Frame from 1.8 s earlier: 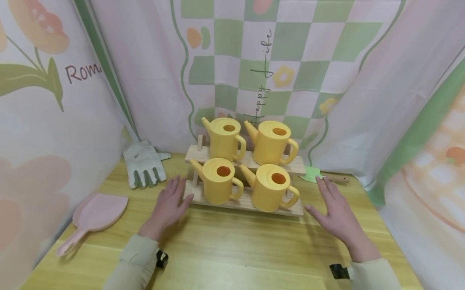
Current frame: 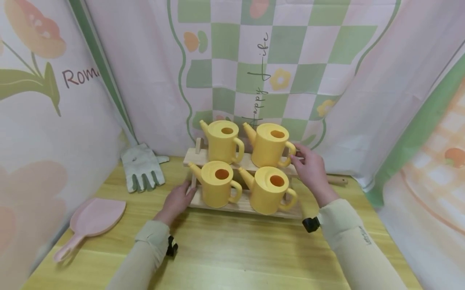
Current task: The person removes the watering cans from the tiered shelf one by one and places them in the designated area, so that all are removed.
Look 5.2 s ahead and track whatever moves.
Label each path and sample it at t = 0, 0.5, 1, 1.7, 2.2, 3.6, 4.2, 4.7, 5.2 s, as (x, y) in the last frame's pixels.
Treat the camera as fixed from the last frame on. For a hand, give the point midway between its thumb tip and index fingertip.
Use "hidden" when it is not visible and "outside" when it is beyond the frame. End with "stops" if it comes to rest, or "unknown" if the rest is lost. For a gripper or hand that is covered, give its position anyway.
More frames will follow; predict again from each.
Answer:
yellow watering can: (270, 145) (270, 145) (274, 145) (295, 143) (314, 146) (337, 168) (324, 176) (315, 181) (311, 181)
right hand: (300, 150) (301, 150) (307, 149) (328, 149) (351, 154) (370, 179) (354, 186) (343, 190) (337, 191)

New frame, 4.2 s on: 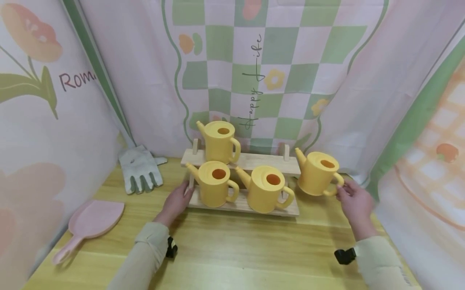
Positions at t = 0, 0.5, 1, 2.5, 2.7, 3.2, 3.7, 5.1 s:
yellow watering can: (318, 173) (309, 178) (305, 178) (298, 175) stops
right hand: (349, 183) (339, 187) (333, 188) (308, 159) (300, 158) (280, 154) (262, 150) (246, 147)

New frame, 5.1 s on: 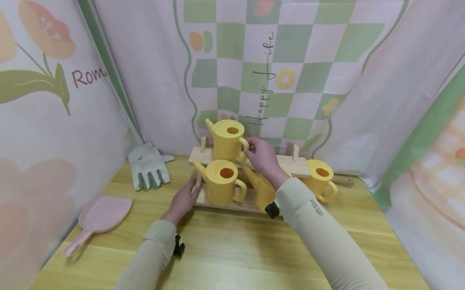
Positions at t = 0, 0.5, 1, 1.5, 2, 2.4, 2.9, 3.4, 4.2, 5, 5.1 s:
yellow watering can: (228, 141) (236, 139) (250, 135) (266, 136) (285, 138) (302, 141) (324, 148) (345, 157) (369, 173) (361, 187) (360, 187)
right hand: (255, 147) (263, 145) (279, 142) (299, 142) (319, 144) (338, 148) (361, 156) (383, 168) (401, 188) (394, 200) (393, 200)

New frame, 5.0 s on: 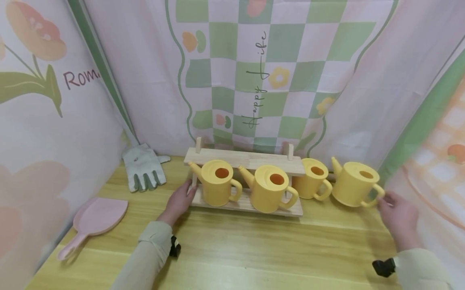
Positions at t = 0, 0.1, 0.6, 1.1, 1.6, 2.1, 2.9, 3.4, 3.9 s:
right hand: (388, 197) (386, 197) (379, 198) (380, 193) (356, 185) (325, 191) (305, 196) stops

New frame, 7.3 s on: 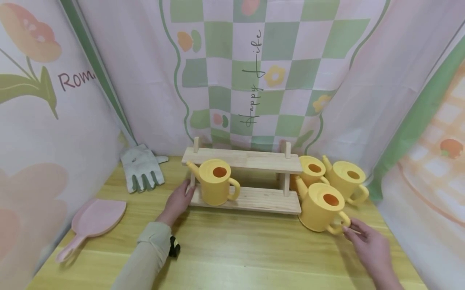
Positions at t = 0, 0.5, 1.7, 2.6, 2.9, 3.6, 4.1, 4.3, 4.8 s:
yellow watering can: (215, 181) (215, 181) (215, 181) (215, 181) (215, 181) (215, 182) (218, 181) (222, 181) (235, 184)
right hand: (355, 224) (354, 220) (308, 194) (257, 189) (251, 188) (245, 189) (249, 188) (253, 189) (267, 191)

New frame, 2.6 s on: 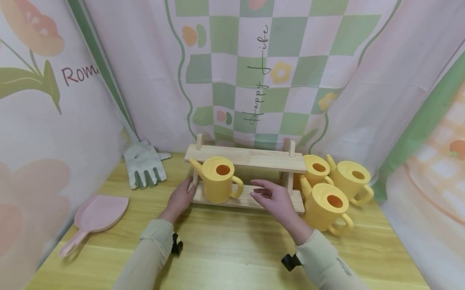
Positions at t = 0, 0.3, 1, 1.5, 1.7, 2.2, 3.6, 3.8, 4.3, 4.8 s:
yellow watering can: (218, 180) (218, 180) (218, 180) (221, 179) (225, 179) (238, 182) (311, 181) (323, 182) (354, 183) (390, 191)
right hand: (261, 188) (254, 186) (248, 188) (252, 187) (256, 188) (271, 191) (351, 200) (364, 201) (399, 203) (436, 212)

